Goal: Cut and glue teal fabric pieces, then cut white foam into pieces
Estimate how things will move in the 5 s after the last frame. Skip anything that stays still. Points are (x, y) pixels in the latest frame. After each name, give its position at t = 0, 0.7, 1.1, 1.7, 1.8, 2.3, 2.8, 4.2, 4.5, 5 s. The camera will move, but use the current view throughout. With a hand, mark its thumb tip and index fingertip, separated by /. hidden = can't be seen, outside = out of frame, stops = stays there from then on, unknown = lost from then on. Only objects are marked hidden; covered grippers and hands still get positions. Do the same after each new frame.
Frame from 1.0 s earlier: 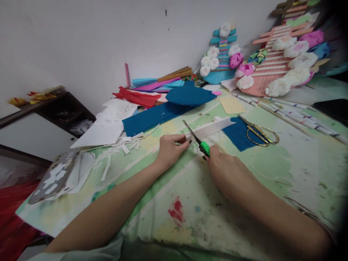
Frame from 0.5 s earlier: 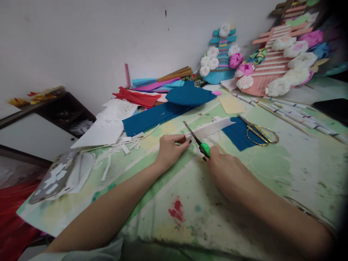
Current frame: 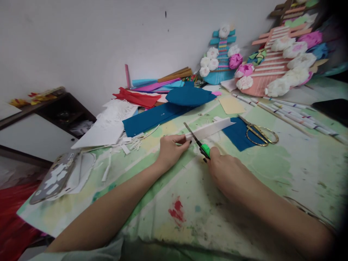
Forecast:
green and black utility knife: (204, 149) (204, 149) (203, 148) (200, 143) (200, 143) (200, 145) (201, 146) (203, 151) stops
right hand: (209, 160)/(211, 162) (208, 160)/(211, 163) (211, 160)/(211, 161) (213, 157)/(207, 155) (212, 155)/(207, 155) (216, 158)/(208, 158) (216, 160)/(209, 159) (217, 165)/(211, 164) (216, 164)/(211, 164) unknown

